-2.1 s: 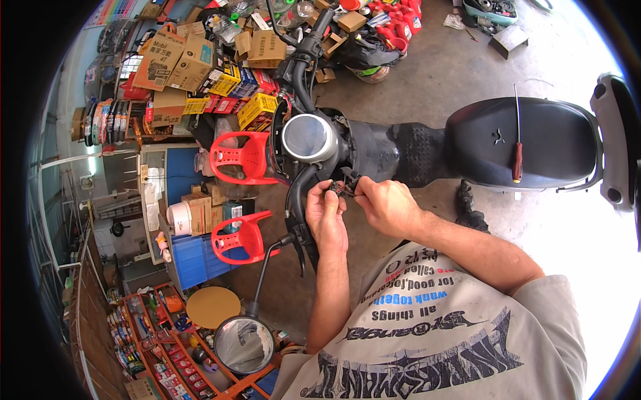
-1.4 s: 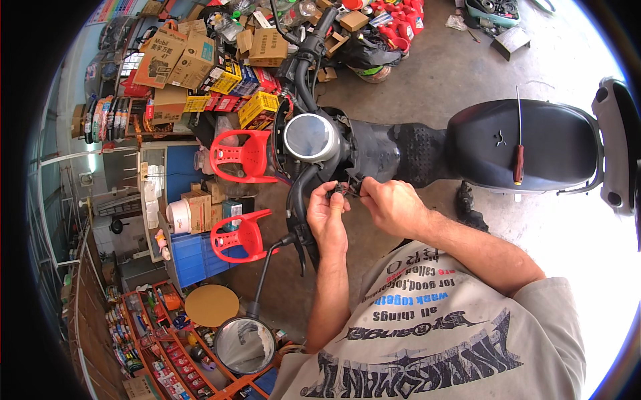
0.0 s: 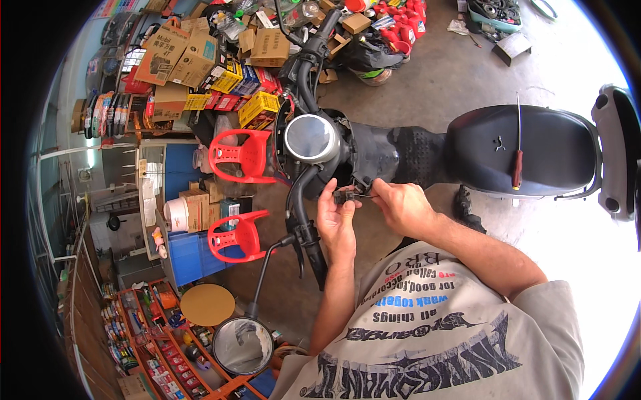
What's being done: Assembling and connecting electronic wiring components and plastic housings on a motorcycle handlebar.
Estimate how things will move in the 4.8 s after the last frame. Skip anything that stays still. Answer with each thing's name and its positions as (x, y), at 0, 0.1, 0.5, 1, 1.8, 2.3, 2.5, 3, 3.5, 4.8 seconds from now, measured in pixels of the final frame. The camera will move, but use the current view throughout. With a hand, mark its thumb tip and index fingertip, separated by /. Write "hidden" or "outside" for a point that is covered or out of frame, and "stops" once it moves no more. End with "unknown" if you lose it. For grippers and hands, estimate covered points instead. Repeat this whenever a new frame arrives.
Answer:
small black plastic switch cover: (343, 197) (346, 199) (351, 204) (365, 203) (368, 197) (363, 194) (363, 195) (359, 194) (349, 197) (344, 197)
thin metal pick tool: (365, 196) (366, 197) (378, 199) (381, 183) (378, 181) (379, 168) (379, 169) (380, 170) (374, 168) (371, 173)
left hand: (351, 200)/(339, 184) (354, 202)/(343, 187) (361, 208)/(348, 195) (367, 209)/(359, 202) (368, 209)/(361, 200) (358, 197)/(358, 187) (356, 196)/(359, 187) (349, 194)/(357, 187) (352, 201)/(350, 186) (335, 201)/(346, 198)
right hand: (379, 201)/(381, 195) (383, 201)/(383, 195) (382, 204)/(385, 200) (368, 205)/(373, 198) (372, 201)/(375, 193) (370, 192)/(370, 192) (369, 190)/(371, 194) (367, 187)/(371, 196) (359, 187)/(368, 195) (362, 192)/(360, 197)

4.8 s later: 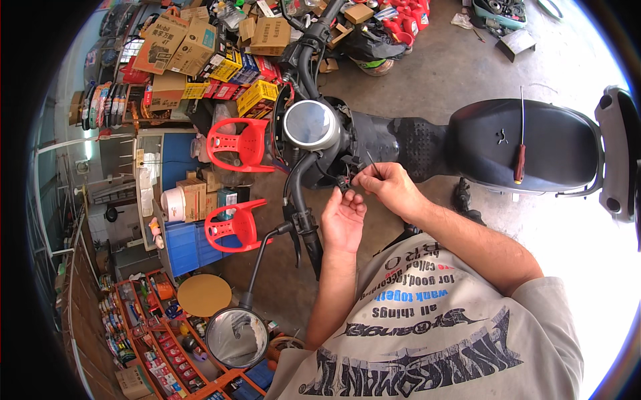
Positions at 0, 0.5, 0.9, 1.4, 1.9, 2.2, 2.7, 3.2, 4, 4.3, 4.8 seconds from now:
black switch housing with cable: (352, 167) (358, 170) (368, 176) (369, 178) (366, 177) (366, 178) stops
small black plastic switch cover: (344, 185) (352, 184) (365, 192) (368, 195) (372, 195) (372, 196) (372, 195) (372, 195) (371, 200) stops
thin metal pick tool: (372, 161) (378, 164) (386, 171) (389, 175) (387, 172) (385, 172) (386, 171) (386, 170) (386, 170) (387, 175) (389, 175)
left hand: (334, 189)/(345, 186) (348, 191)/(352, 190) (366, 198)/(362, 193) (372, 204)/(366, 198) (377, 205)/(360, 189) (376, 208)/(356, 187) (376, 207)/(358, 188) (377, 206)/(360, 189) (376, 209)/(362, 194) stops
right hand: (362, 179)/(360, 185) (368, 181)/(368, 187) (375, 191)/(374, 190) (376, 193)/(373, 189) (378, 192)/(372, 186) (376, 192)/(369, 187) (377, 192)/(369, 186) (377, 192)/(371, 187) (374, 198)/(373, 188) stops

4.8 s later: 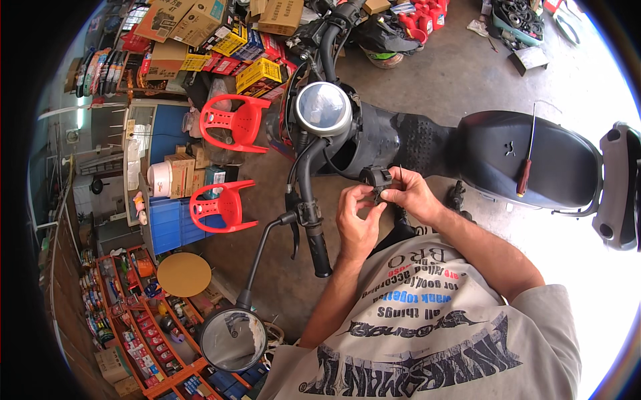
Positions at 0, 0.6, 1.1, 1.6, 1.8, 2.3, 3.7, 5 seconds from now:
black switch housing with cable: (376, 177) (377, 176) (378, 177) (378, 180) (376, 183) (379, 183) (376, 188) (374, 190)
small black plastic switch cover: (378, 196) (378, 195) (378, 194) (374, 197) (371, 198) (371, 198) (369, 202) (364, 205)
right hand: (382, 194)/(380, 185) (382, 193)/(384, 187) (383, 196)/(385, 188) (385, 195)/(384, 192) (383, 196)/(384, 195) (390, 195)/(393, 195) (384, 205)/(389, 209) (381, 208)/(384, 212)

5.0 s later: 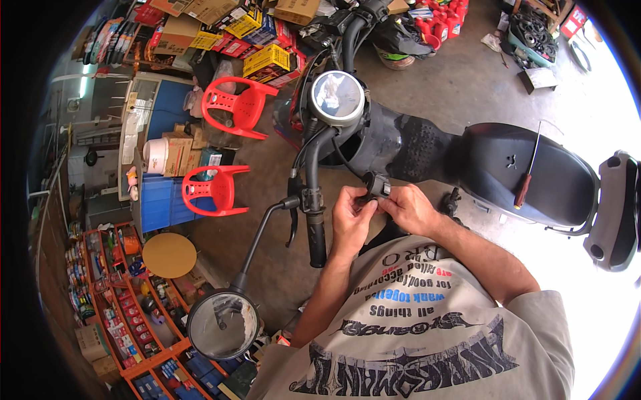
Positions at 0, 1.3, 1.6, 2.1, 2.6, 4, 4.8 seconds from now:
black switch housing with cable: (378, 185) (368, 186) (365, 184) (362, 175) (358, 183) (377, 190) (374, 184)
small black plastic switch cover: (367, 199) (362, 202) (360, 199) (357, 195) (353, 198) (362, 199) (359, 193)
left hand: (375, 202)/(366, 191) (372, 203)/(363, 188) (367, 202)/(365, 187) (348, 200)/(363, 184) (339, 199)/(362, 190) (349, 191)/(361, 195) (350, 192)/(351, 182)
right hand: (383, 203)/(385, 207) (384, 192)/(387, 195) (394, 195)/(393, 186) (370, 187)/(367, 164) (378, 198)/(381, 179) (375, 201)/(372, 187) (384, 195)/(379, 183)

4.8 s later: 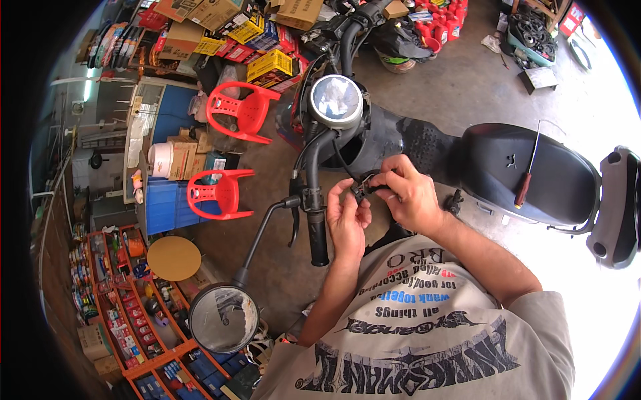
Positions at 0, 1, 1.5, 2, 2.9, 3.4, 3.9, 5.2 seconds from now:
small black plastic switch cover: (359, 193) (370, 199) (376, 203) (376, 201) (379, 204) (375, 200) (372, 201) (383, 199)
left hand: (349, 192)/(351, 183) (382, 202)/(375, 183) (373, 188)/(374, 188) (370, 186)/(377, 183) (375, 199)/(376, 189) (373, 200)/(373, 189) (379, 205)/(373, 189) (387, 207)/(379, 192)
right hand: (383, 195)/(378, 183) (385, 195)/(388, 185) (387, 197)/(387, 186) (387, 195)/(388, 185) (389, 181)/(386, 185) (390, 181)/(388, 185) (393, 181)/(389, 183) (398, 200)/(397, 188)

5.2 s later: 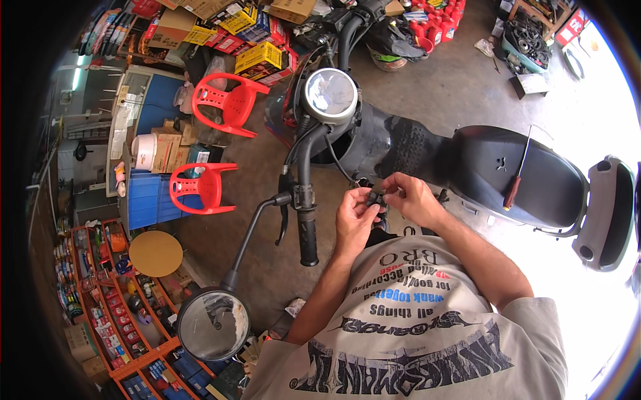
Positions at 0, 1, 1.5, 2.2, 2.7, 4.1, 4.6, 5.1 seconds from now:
black switch housing with cable: (366, 185) (363, 180) (363, 180) (365, 180) (380, 182) (376, 177) (378, 182) (377, 182)
small black plastic switch cover: (376, 198) (460, 188) (495, 175) stops
left hand: (377, 206)/(369, 190) (361, 203)/(358, 195) (350, 194)/(348, 190) (362, 188)/(358, 188) (366, 189)/(370, 187) stops
right hand: (389, 199)/(388, 187) (462, 195)/(465, 186) (490, 180)/(493, 175) (495, 179)/(499, 172) (435, 182)/(433, 177) (382, 196)/(381, 184) (386, 194)/(384, 185) (384, 190)/(385, 184)

